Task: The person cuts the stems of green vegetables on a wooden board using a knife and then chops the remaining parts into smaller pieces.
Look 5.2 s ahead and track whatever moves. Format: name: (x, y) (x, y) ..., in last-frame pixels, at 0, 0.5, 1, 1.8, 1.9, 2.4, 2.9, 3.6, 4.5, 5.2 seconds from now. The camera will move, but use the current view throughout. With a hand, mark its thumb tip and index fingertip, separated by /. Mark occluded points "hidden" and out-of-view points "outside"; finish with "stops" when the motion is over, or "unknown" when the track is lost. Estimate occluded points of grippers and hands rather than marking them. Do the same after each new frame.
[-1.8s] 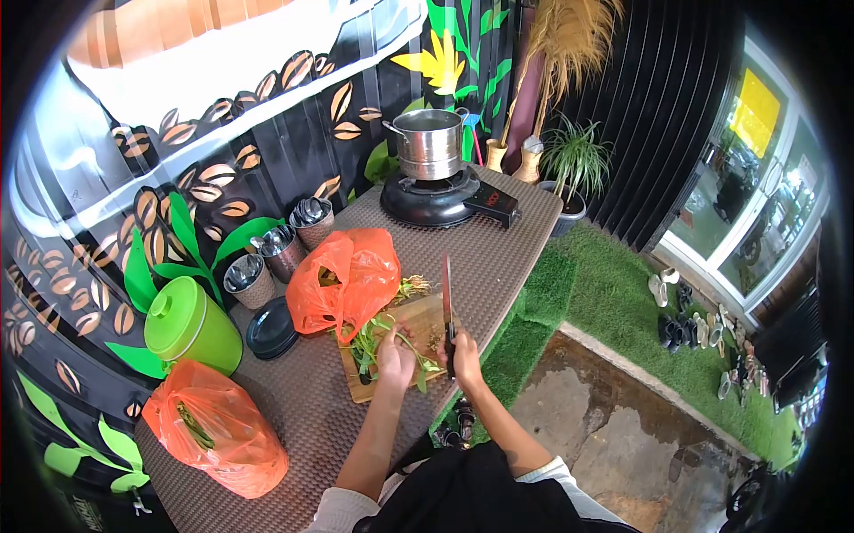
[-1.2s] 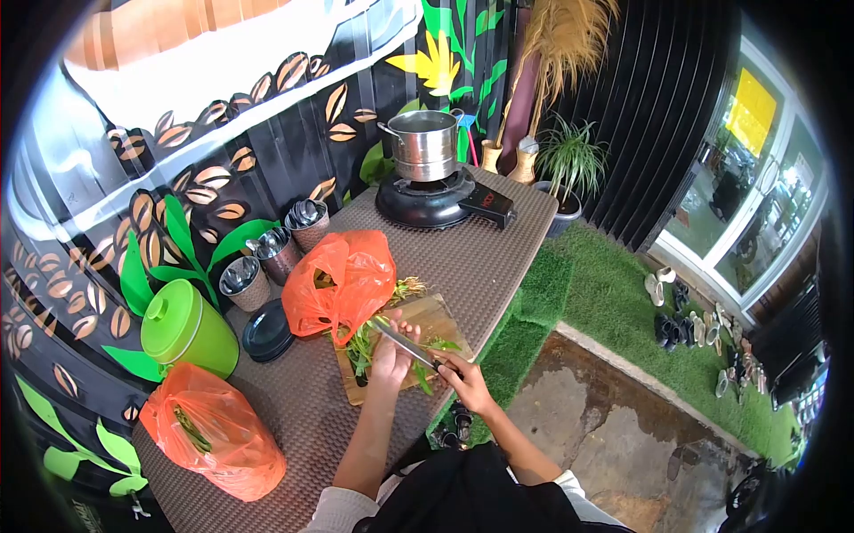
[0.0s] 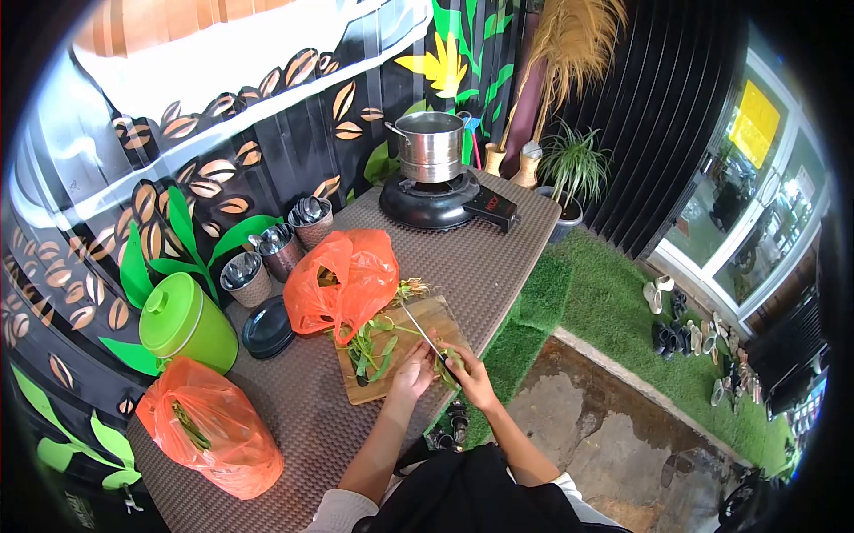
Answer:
black-handled kitchen knife: (430, 344) (421, 339) (375, 331) (419, 313) (424, 316) (425, 353) (425, 356) (420, 356) (416, 346) (426, 328)
green vegetable stalk: (427, 344) (429, 354) (388, 350) (371, 335) (378, 332) (404, 330) (404, 338) (407, 343) (402, 350) (392, 344)
left hand: (427, 339)/(432, 329) (427, 341)/(431, 330) (383, 340)/(384, 333) (385, 329)/(379, 325) (390, 330)/(384, 327) (410, 339)/(406, 335) (413, 345)/(408, 341) (420, 350)/(418, 346) (416, 351)/(415, 351) (391, 344)/(387, 347)
right hand: (448, 358)/(444, 342) (442, 357)/(439, 342) (399, 351)/(398, 332) (430, 326)/(425, 330) (441, 331)/(435, 328) (439, 361)/(434, 348) (442, 370)/(436, 360) (443, 375)/(440, 356) (436, 360)/(430, 351) (445, 339)/(437, 341)

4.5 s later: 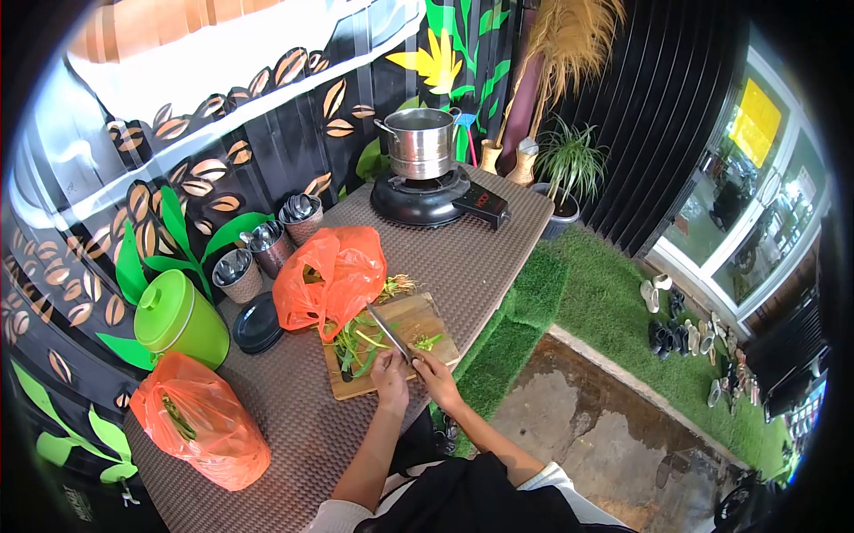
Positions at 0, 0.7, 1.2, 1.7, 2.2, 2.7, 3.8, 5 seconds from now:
black-handled kitchen knife: (398, 342) (406, 325) (405, 336) (398, 339) (389, 331) (380, 346) (432, 356) (409, 332)
green vegetable stalk: (384, 346) (373, 341) (394, 341) (387, 343) (365, 357) (355, 356) (406, 344) (385, 338)
left hand: (398, 348)/(397, 348) (371, 340)/(368, 344) (402, 342)/(395, 340) (398, 345)/(391, 345) (382, 348)/(377, 355) (372, 348)/(368, 352) (412, 346)/(417, 346) (390, 346)/(391, 338)
right hand: (417, 358)/(412, 348) (425, 336)/(417, 339) (423, 362)/(423, 342) (418, 365)/(415, 343) (401, 352)/(400, 336) (392, 343)/(387, 358) (452, 369)/(440, 369) (428, 345)/(413, 346)

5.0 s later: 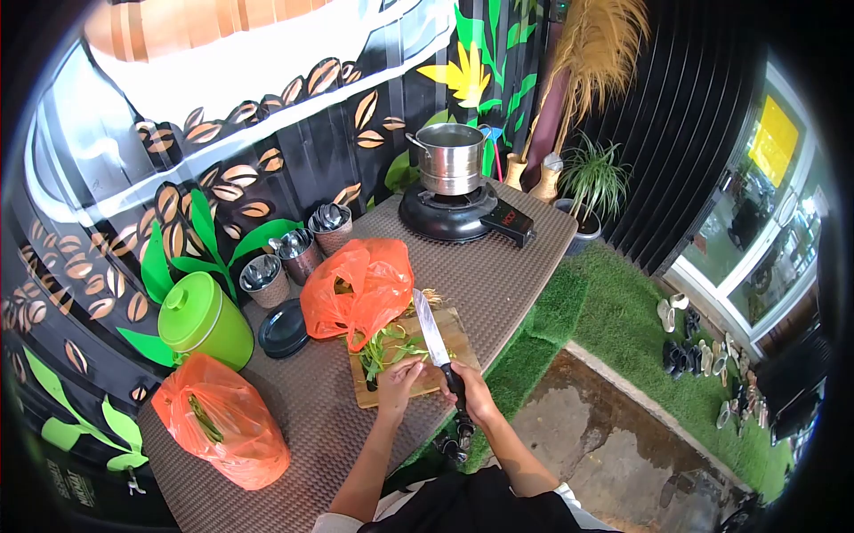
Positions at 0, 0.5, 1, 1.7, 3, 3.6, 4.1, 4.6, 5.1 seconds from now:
black-handled kitchen knife: (438, 349) (459, 328) (466, 324) (447, 343) stops
green vegetable stalk: (414, 353) (438, 344) (446, 336) (429, 348) (432, 358) (430, 356) (434, 354) (436, 357) (439, 360)
left hand: (419, 361)/(419, 353) (442, 347)/(441, 338) (450, 337)/(451, 330) (434, 350)/(434, 343) (424, 352)/(427, 349) (426, 351)/(430, 347) (426, 348)/(428, 345) (430, 349)/(431, 347) (432, 352)/(434, 352)
right hand: (456, 362)/(441, 363) (477, 340)/(469, 353) (485, 333)/(474, 342) (463, 356)/(445, 351) (458, 373)/(446, 361) stops

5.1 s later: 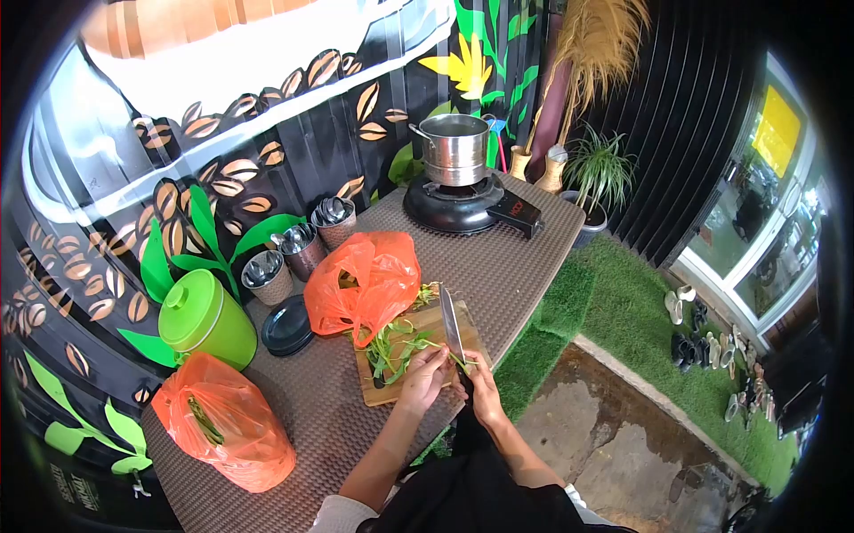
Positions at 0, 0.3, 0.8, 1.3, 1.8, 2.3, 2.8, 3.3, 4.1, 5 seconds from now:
green vegetable stalk: (450, 354) (451, 353) (452, 351) (456, 355) (454, 356) (457, 362) (462, 369) (464, 371) (464, 376) (445, 353)

